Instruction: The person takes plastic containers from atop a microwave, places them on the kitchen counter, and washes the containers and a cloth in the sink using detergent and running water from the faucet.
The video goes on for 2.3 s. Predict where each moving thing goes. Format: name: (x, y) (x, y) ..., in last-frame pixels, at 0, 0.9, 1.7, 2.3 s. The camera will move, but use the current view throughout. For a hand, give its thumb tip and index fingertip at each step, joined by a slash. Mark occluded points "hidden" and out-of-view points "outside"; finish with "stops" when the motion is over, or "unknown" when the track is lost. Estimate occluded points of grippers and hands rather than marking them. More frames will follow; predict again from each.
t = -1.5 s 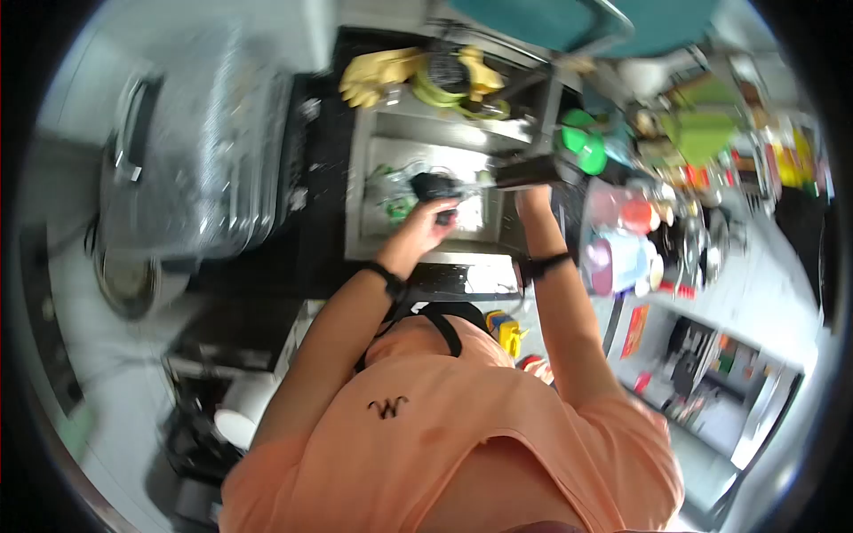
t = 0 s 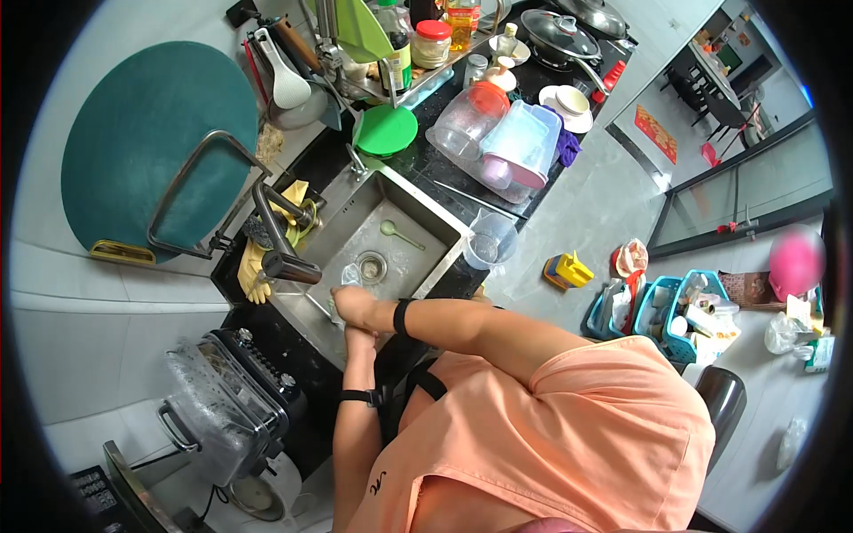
dark grey cloth: hidden (351, 312) (359, 333) (352, 348)
left hand: (365, 307)/(370, 307) (347, 324)/(347, 323) (362, 366)/(353, 340) (321, 359)/(312, 359)
right hand: (336, 298)/(336, 295) (348, 315)/(340, 302) (356, 282)/(344, 317) (353, 331)/(340, 325)

